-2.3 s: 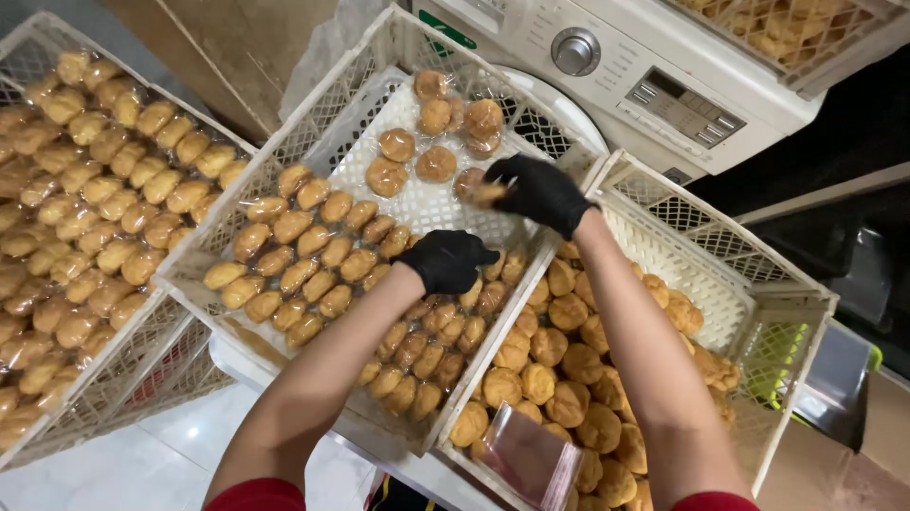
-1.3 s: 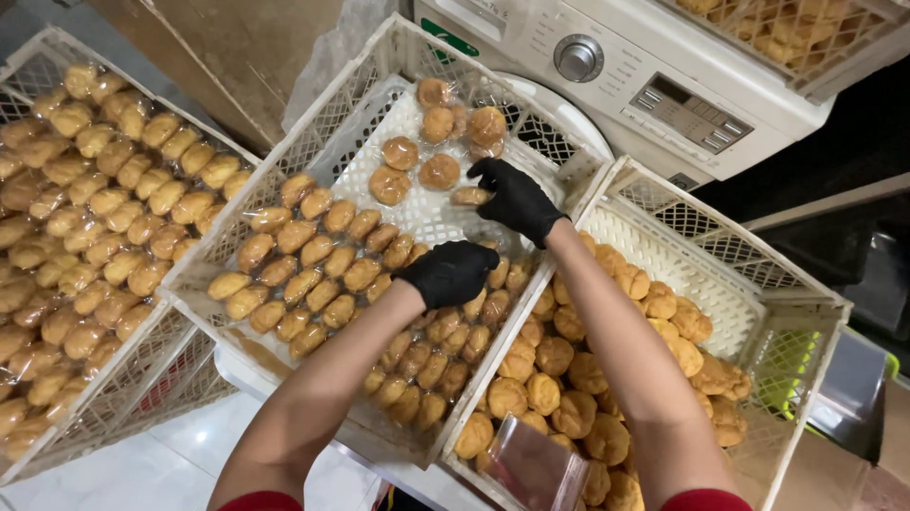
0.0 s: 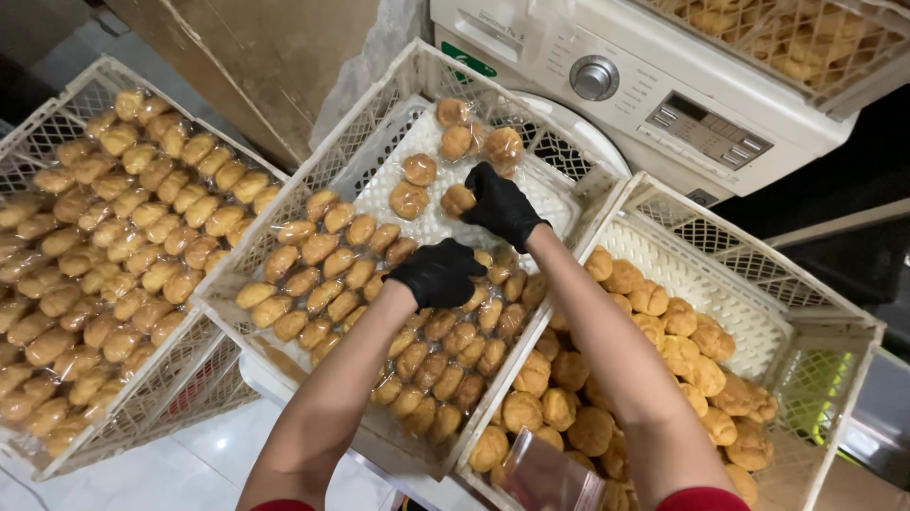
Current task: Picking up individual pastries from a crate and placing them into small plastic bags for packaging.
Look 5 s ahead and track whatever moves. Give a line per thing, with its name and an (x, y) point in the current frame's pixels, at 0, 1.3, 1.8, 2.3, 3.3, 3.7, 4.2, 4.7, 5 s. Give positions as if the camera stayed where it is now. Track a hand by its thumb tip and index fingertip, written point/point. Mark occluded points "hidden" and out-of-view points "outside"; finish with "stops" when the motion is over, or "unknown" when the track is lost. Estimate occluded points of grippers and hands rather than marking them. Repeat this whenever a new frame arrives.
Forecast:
wrapped round pastry: (458, 200) (460, 251) hidden hidden hidden hidden hidden hidden hidden
wrapped round pastry: (419, 169) (475, 189) (441, 218) (440, 233) hidden hidden hidden hidden hidden
wrapped round pastry: (409, 199) (422, 175) (408, 178) (428, 205) hidden hidden hidden hidden hidden
wrapped round pastry: (503, 145) (503, 145) (503, 145) (503, 145) (499, 144) (417, 178) hidden hidden hidden
wrapped round pastry: (502, 165) (502, 165) (502, 165) (502, 165) (502, 165) (502, 165) (502, 165) (454, 182) hidden
left hand: (474, 285)/(481, 274) (417, 190)/(422, 135) (411, 184)/(397, 151) (431, 220)/(434, 191) (412, 231)/(412, 219) (402, 229)/(405, 214) (401, 232)/(408, 213) (397, 228)/(408, 205) (387, 225)/(400, 199)
right hand: (458, 219)/(470, 186) (482, 165)/(475, 160) (437, 237)/(426, 200) (428, 254)/(439, 202) (506, 127)/(501, 132) (418, 188)/(406, 163) (404, 222)/(393, 172) (446, 189)/(456, 149) (387, 200)/(376, 180)

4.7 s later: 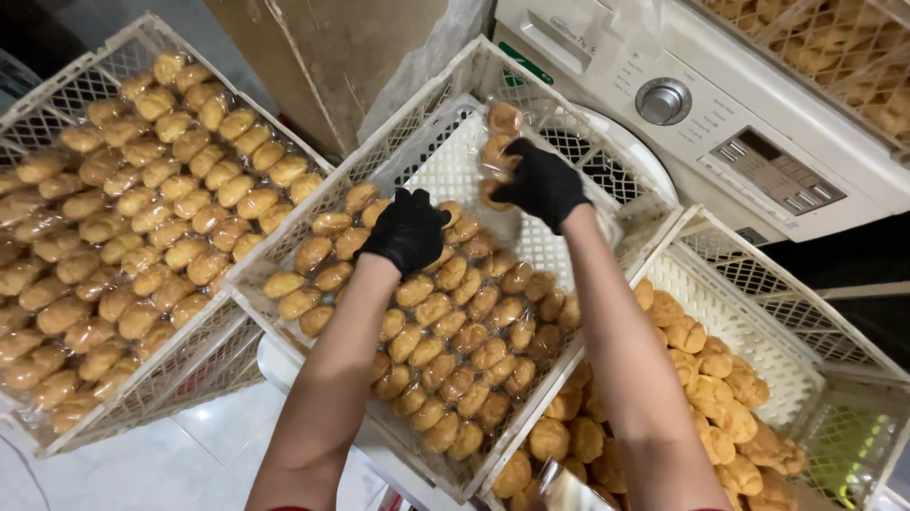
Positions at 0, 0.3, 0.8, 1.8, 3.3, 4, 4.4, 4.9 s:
wrapped round pastry: (496, 152) (496, 152) (449, 138) (402, 185) hidden hidden hidden hidden
stack of small clear plastic bags: (572, 493) (572, 493) (572, 493) (572, 493) (572, 493) (572, 493) outside outside
left hand: (429, 232)/(441, 210) (419, 228)/(435, 203) (406, 244)/(431, 209) (422, 245)/(431, 199) (463, 221)/(467, 176) (584, 454)/(592, 445) (581, 505)/(586, 491) (587, 509)/(595, 495)
right hand: (483, 199)/(498, 158) (421, 203)/(412, 180) (444, 156)/(456, 123) (500, 157)/(530, 153) (490, 211)/(526, 253) (720, 443)/(739, 477) outside outside

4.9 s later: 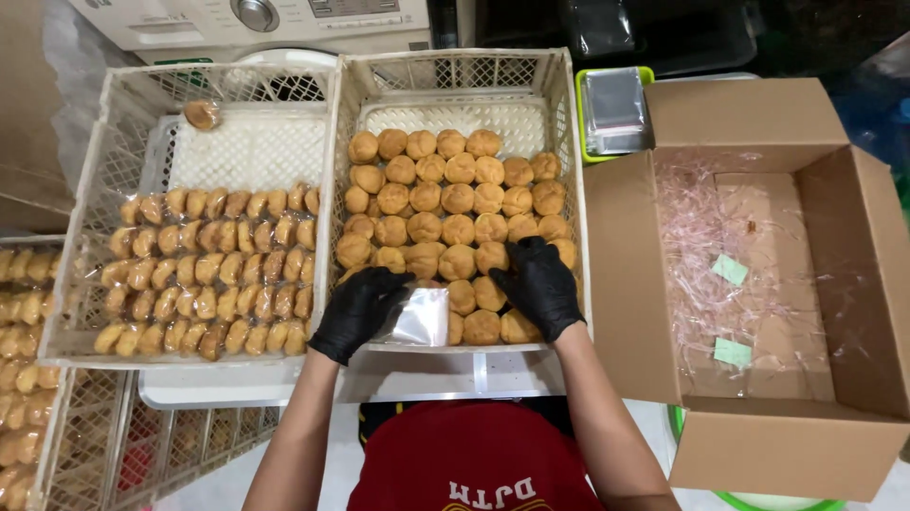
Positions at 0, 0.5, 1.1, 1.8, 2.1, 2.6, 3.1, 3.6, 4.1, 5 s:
round golden pastry: hidden hidden hidden hidden hidden (543, 179) (464, 300) (453, 306) (463, 316) (456, 331)
small clear plastic bag: hidden hidden hidden hidden hidden hidden (439, 313) (449, 310) (460, 319) (456, 331)
left hand: (409, 294)/(408, 281) (406, 287)/(400, 277) (379, 298)/(371, 293) (416, 327)/(417, 311) (415, 337)/(419, 329) (422, 335)/(420, 329) (449, 321)/(442, 309) (450, 333)/(436, 312) (470, 339)/(459, 304) (479, 341)/(477, 302)
right hand: (497, 277)/(506, 248) (497, 284)/(510, 247) (498, 283)/(508, 250) (495, 280)/(506, 252) (512, 223)/(518, 224) (532, 201)/(541, 178) (476, 288)/(492, 279) (463, 322)/(473, 294) (496, 334)/(488, 307) (486, 344)/(474, 317)

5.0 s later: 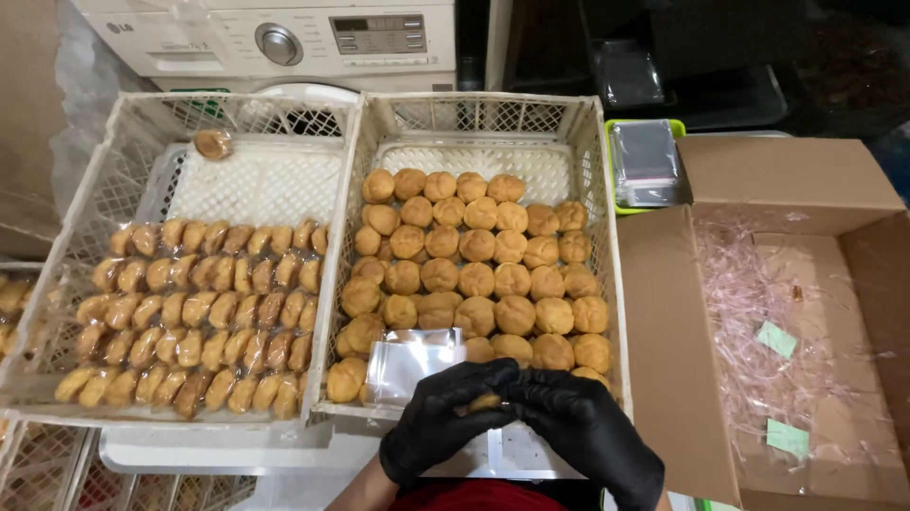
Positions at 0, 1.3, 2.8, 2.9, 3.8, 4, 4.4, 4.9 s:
round golden pastry: (485, 403) (549, 437) (530, 422) (528, 420) (244, 144) stops
small clear plastic bag: (485, 403) (553, 435) (531, 424) (528, 420) (244, 144) stops
round golden pastry: hidden hidden hidden hidden hidden hidden (531, 185) (528, 215)
left hand: (510, 415)/(509, 368) (575, 433)/(573, 381) (515, 399)/(530, 369) (516, 404)/(533, 380) (338, 279)/(321, 253) (436, 366)/(434, 318) (413, 365)/(417, 336) (416, 361)/(425, 350)
right hand: (515, 416)/(502, 383) (575, 398)/(587, 386) (556, 436)/(576, 423) (544, 426)/(571, 415) (504, 408)/(489, 401) (511, 394)/(506, 390) (506, 187)/(523, 171) (519, 235)/(524, 195)

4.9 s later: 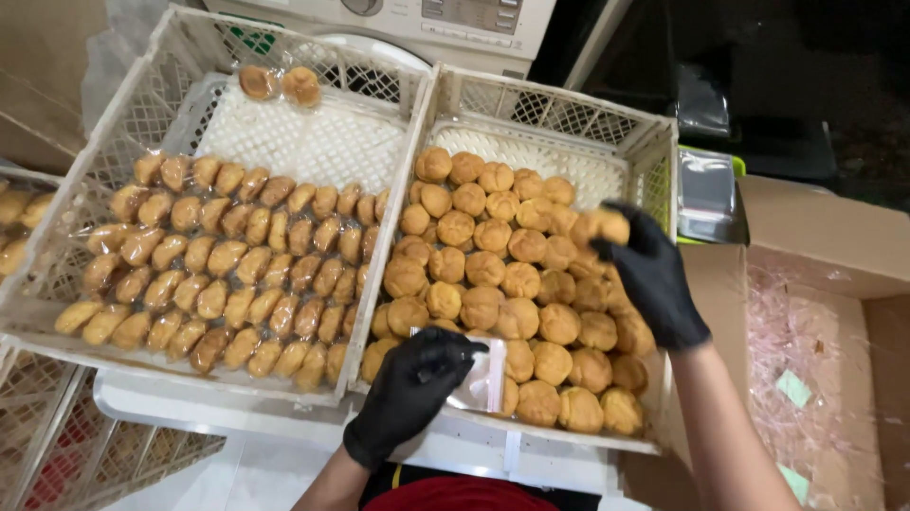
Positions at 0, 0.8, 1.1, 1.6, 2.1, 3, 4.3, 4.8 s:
round golden pastry: (603, 227) (576, 396) (600, 419) (595, 456) (601, 463) (652, 410) (623, 433) (625, 399)
small clear plastic bag: hidden (555, 414) (586, 424) (585, 459) (595, 465) (652, 412) (625, 424) (626, 390)
left hand: (468, 357)/(480, 348) (509, 389)/(528, 374) (523, 398)/(531, 371) (539, 433)/(547, 400) (541, 439)/(530, 377) (576, 411)/(579, 356) (582, 402)/(582, 357) (578, 379)/(580, 337)
right hand: (592, 246)/(601, 205) (549, 378)/(575, 366) (577, 385)/(595, 378) (571, 409)/(579, 387) (584, 445)/(595, 416) (613, 417)/(612, 394) (597, 361)/(599, 366) (882, 419)/(877, 416)

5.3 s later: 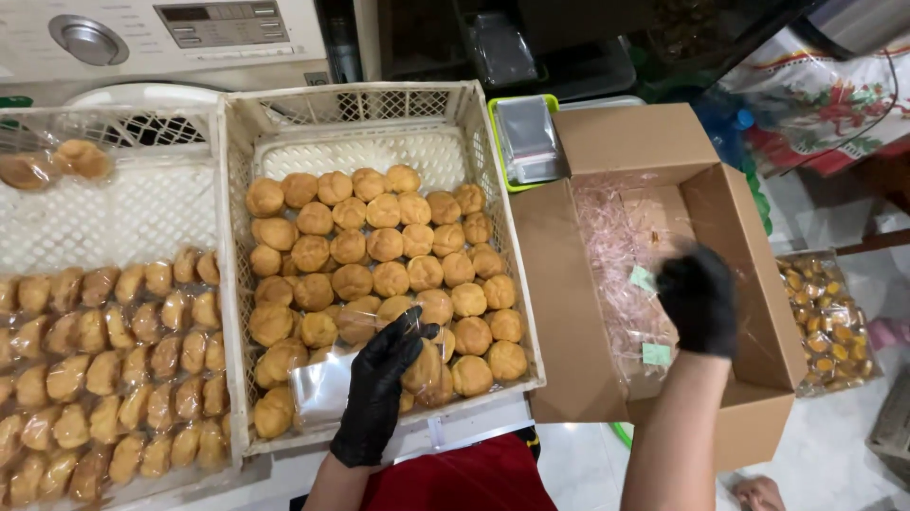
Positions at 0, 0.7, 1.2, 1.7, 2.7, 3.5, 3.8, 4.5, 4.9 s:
round golden pastry: (422, 365) (428, 366) (424, 406) (123, 197) stops
small clear plastic bag: (425, 359) (430, 366) (424, 406) (123, 197) stops
round golden pastry: (402, 179) (402, 179) (402, 179) (402, 179) (427, 281) (444, 334) (428, 334) (435, 343) (434, 341)
small clear plastic bag: hidden hidden hidden hidden (324, 374) (422, 349) (420, 339) (429, 347) (428, 347)
left hand: (419, 346)/(414, 309) (410, 338)/(422, 317) (419, 393)/(402, 384) (287, 311)/(276, 303) (334, 345)/(321, 339) (419, 354)/(422, 340) (421, 354)/(408, 330) (434, 359)/(418, 333) (435, 359)/(417, 331)
right hand: (682, 272)/(683, 275) (463, 361)/(470, 343) (447, 366)/(436, 364) (415, 306)/(410, 291) (420, 292)/(432, 241) (443, 318)/(451, 314) (433, 359)/(434, 315) (444, 351)/(456, 327) (443, 350)/(452, 327)

